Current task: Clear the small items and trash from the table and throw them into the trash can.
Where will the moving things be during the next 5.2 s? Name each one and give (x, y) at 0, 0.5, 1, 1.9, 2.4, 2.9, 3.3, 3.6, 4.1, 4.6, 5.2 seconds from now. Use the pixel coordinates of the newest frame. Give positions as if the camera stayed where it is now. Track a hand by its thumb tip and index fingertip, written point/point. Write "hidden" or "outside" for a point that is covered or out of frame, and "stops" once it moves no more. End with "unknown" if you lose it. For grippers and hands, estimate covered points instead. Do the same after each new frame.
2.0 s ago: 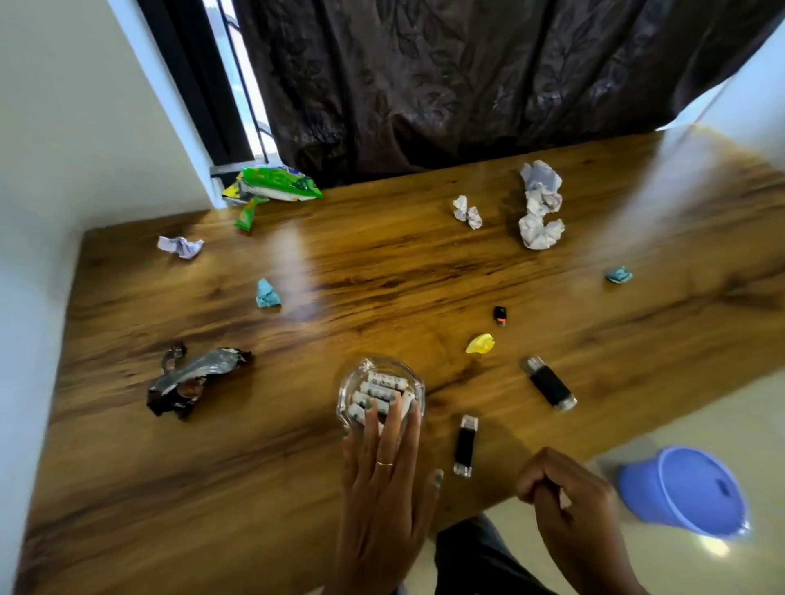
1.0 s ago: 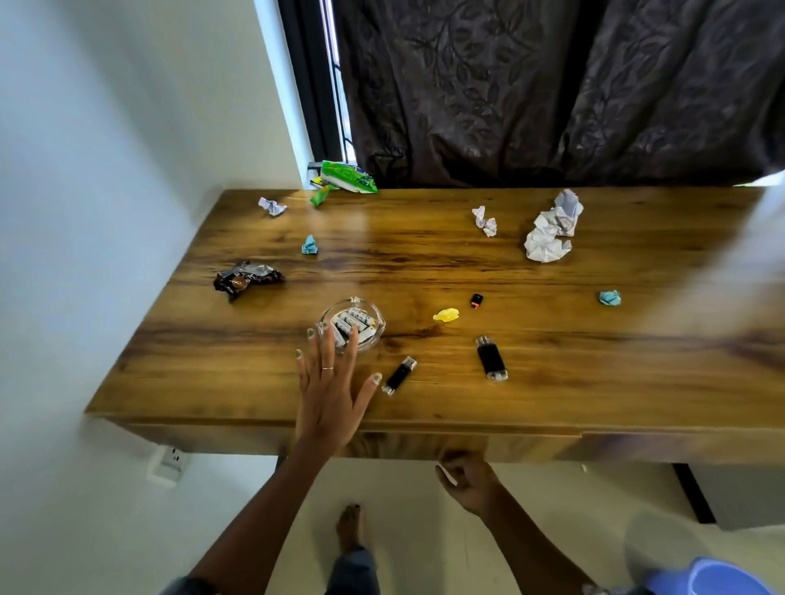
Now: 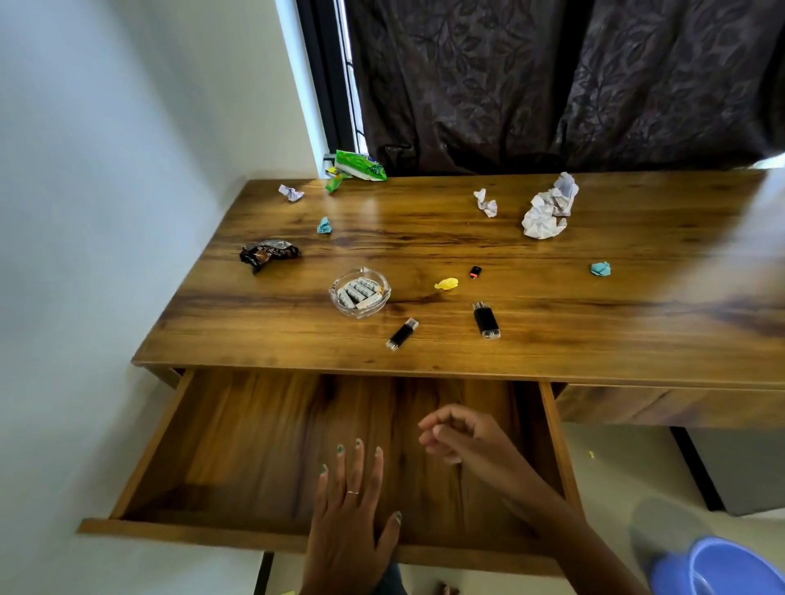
glass dish of batteries: (361, 292) (361, 292) (361, 292) (363, 296) (431, 405) (468, 472) (467, 485) (469, 483) (484, 492) (492, 490) (508, 493)
left hand: (399, 532)/(374, 478) (372, 394)/(342, 350) (331, 327)/(316, 305) (329, 327)/(317, 304) (339, 339)/(323, 312) (440, 460)/(443, 440) (449, 479)/(445, 451) (449, 487)/(448, 451) (447, 504)/(472, 476) (472, 498)/(482, 444) (416, 455)/(427, 446)
right hand: (432, 426)/(418, 426) (415, 432)/(403, 432) (383, 344)/(373, 338) (347, 321)/(374, 263) (406, 439)/(449, 353) (444, 503)/(483, 429) (443, 518)/(476, 443) (451, 509)/(478, 436) (469, 493)/(473, 455) (479, 480)/(483, 448) (467, 322)/(487, 296)

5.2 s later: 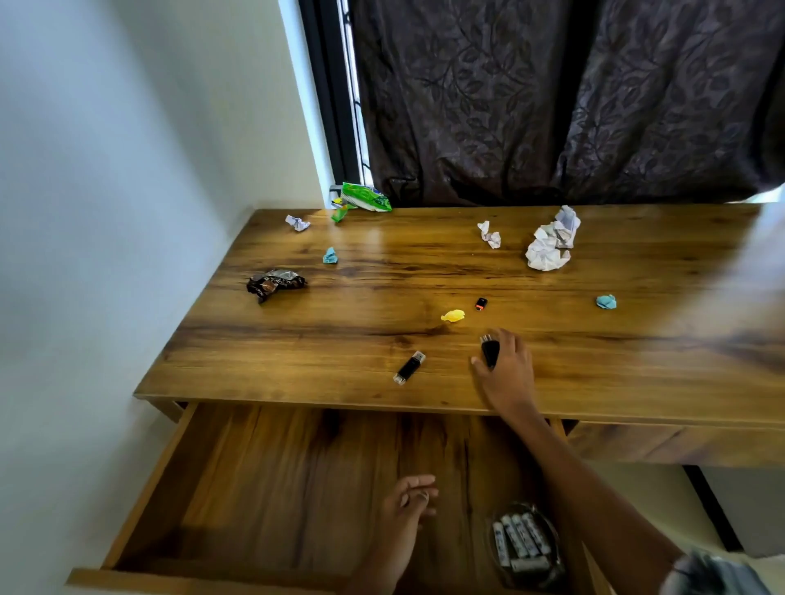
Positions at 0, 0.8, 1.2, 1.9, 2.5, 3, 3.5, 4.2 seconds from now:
wide black USB adapter: (492, 352) (370, 447) (358, 448) (371, 473) (400, 507) (399, 514) (406, 526) (415, 548)
slim black USB adapter: (410, 367) (406, 369) (397, 389) (387, 480) (415, 535) (430, 548) stops
tiny black and red adapter: (481, 303) (481, 303) (481, 303) (481, 304) (522, 383) (446, 531) (446, 537) (445, 546)
left hand: (425, 497)/(437, 487) (388, 431)/(395, 425) (368, 428)/(383, 422) (392, 465)/(399, 460) (423, 509)/(429, 499) (414, 515)/(421, 510) (417, 514)/(413, 503) (416, 527)/(411, 505)
right hand: (475, 356)/(495, 329) (407, 374)/(405, 355) (377, 399)/(386, 355) (487, 312)/(475, 295) (505, 384)/(509, 378) (436, 531)/(435, 531) (449, 537)/(443, 527) (451, 538)/(444, 539)

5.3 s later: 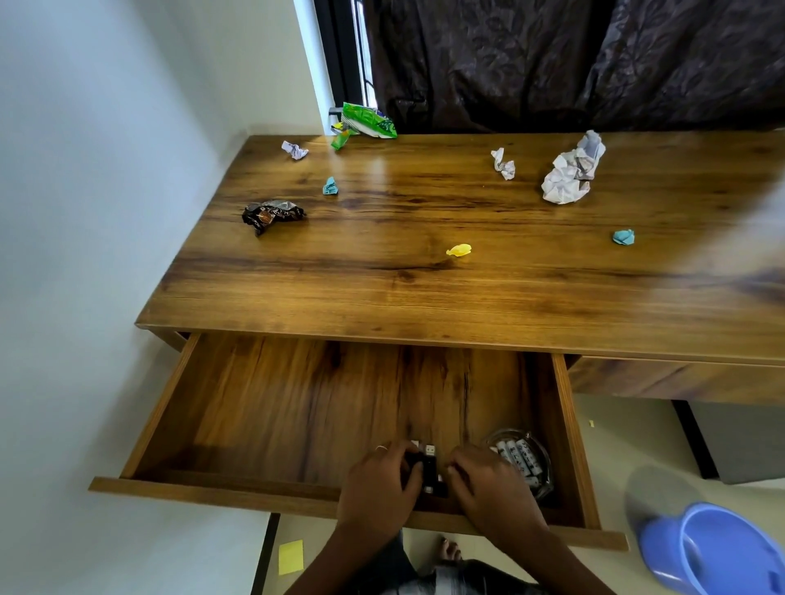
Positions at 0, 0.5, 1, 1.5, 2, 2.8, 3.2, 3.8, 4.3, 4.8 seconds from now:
wooden desk drawer: (362, 429) (362, 429) (371, 382) (375, 377) (362, 363) hidden hidden hidden hidden hidden
green snack bag: (365, 121) (365, 121) (365, 121) (365, 121) (365, 121) (365, 121) (365, 121) (349, 118) (359, 104) (338, 160)
left hand: (422, 456)/(420, 438) (420, 473)/(415, 425) (439, 388)/(403, 328) (419, 385)/(390, 329) (413, 368)/(394, 334) (358, 269)/(352, 239) (355, 225)/(353, 203) (361, 223)/(363, 214) (362, 213)/(363, 208) (328, 166)/(344, 169)
right hand: (445, 463)/(441, 465) (450, 455)/(450, 441) (434, 398)/(468, 331) (457, 397)/(478, 333) (470, 356)/(477, 330) (376, 251)/(372, 251) (354, 177)/(353, 177) (352, 131)/(359, 99) (372, 116)/(381, 107) (348, 171)/(346, 164)

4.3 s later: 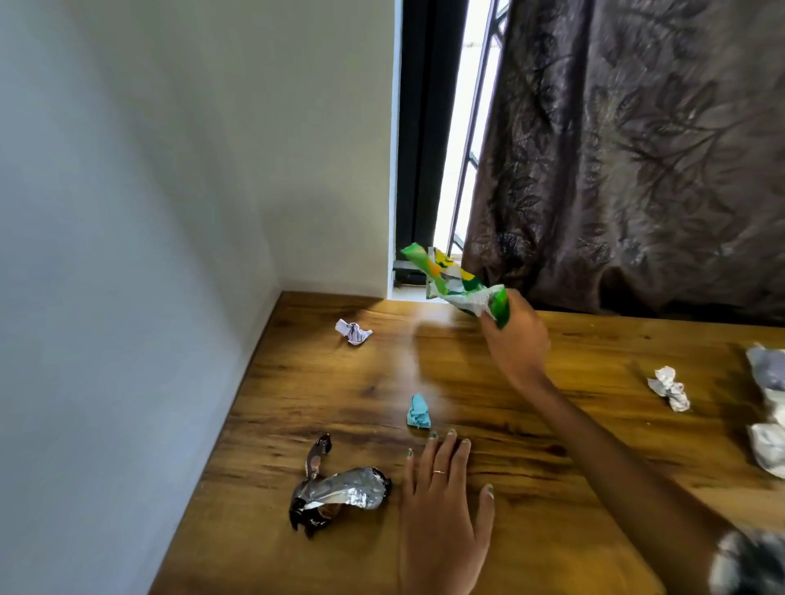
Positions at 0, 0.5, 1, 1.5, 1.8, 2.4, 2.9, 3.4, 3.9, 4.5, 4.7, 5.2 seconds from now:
green snack bag: (460, 287) (470, 422) (406, 435) (207, 450) (222, 452) (338, 453) (307, 453) (309, 447) (373, 467) (469, 514) (490, 521) (566, 517)
dark brown foil wrapper: (335, 492) (335, 492) (335, 492) (335, 492) (350, 489) (387, 441) (361, 449) (364, 446) (427, 480) (529, 553) (549, 560) (627, 545)
crumpled teal paper: (418, 412) (418, 412) (418, 412) (418, 412) (418, 412) (418, 412) (418, 412) (419, 415) (454, 441) hidden hidden hidden
left hand: (494, 497)/(477, 462) (469, 459)/(470, 427) (492, 510)/(474, 442) (272, 430)/(261, 415) (283, 444)/(268, 424) (358, 454)/(387, 436) (366, 463)/(364, 448) (368, 454)/(352, 434) (433, 502)/(422, 465) (547, 562)/(548, 540) (576, 571)/(565, 540) (652, 550)/(625, 521)
right hand: (484, 310)/(496, 297) (497, 458)/(495, 446) (463, 458)/(454, 428) (360, 528)/(343, 449) (361, 548)/(351, 502) (390, 487)/(383, 452) (380, 527)/(360, 493) (420, 436)/(407, 402) (465, 454)/(455, 440) (547, 549)/(543, 535) (595, 572)/(585, 551) (756, 496)/(773, 451)

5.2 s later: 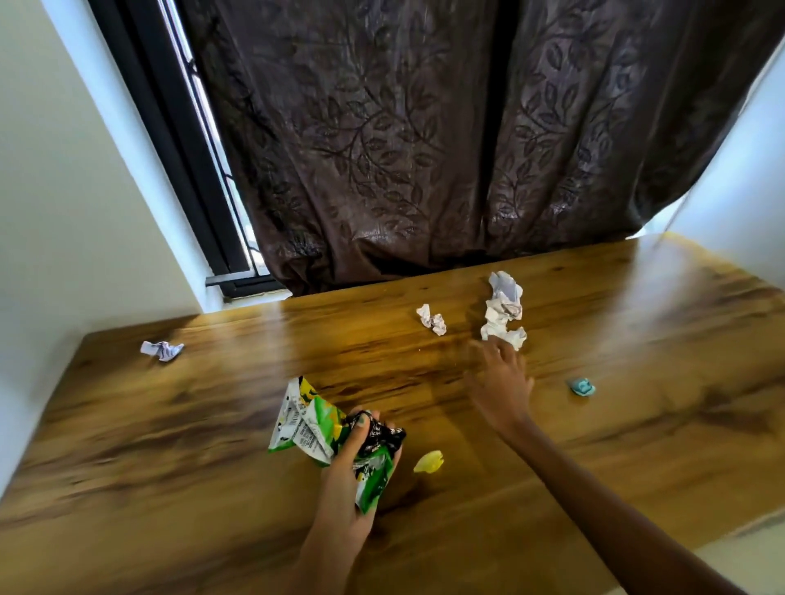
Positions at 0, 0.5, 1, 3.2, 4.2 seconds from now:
green snack bag: (329, 432) (407, 430) (461, 439) outside outside
dark brown foil wrapper: (375, 436) (460, 429) (519, 448) outside outside
crumpled teal paper: hidden (448, 405) (509, 422) hidden hidden
crumpled white paper ball: (502, 334) (498, 341) (536, 365) outside outside
left hand: (372, 427)/(374, 419) (455, 417)/(442, 403) (524, 438)/(498, 423) outside outside
right hand: (466, 372)/(473, 339) (490, 360)/(485, 339) (529, 369)/(529, 353) outside outside

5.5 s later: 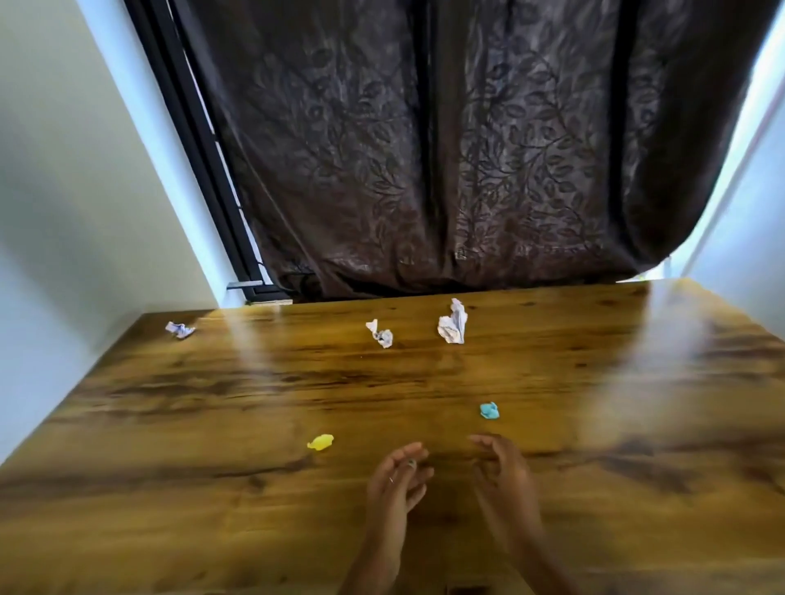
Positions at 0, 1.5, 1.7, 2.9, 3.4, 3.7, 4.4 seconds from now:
crumpled grayish-white paper: (453, 323) (409, 309) (407, 302) (295, 373) (293, 380) (298, 402) outside
small twisted white paper: (380, 334) (383, 305) (383, 295) (307, 376) (301, 379) (304, 407) outside
tiny white paper scrap: hidden hidden hidden (355, 299) (350, 328) (367, 368) (349, 594)
left hand: (414, 466)/(425, 454) (389, 335)/(375, 319) (391, 317)/(383, 317) (278, 382)/(288, 389) (282, 391)/(300, 387) (289, 406)/(309, 404) (253, 560)/(281, 548)
right hand: (473, 467)/(465, 438) (412, 326)/(408, 312) (405, 316)/(400, 306) (366, 300)/(350, 292) (362, 329)/(344, 323) (382, 372)/(358, 363) outside

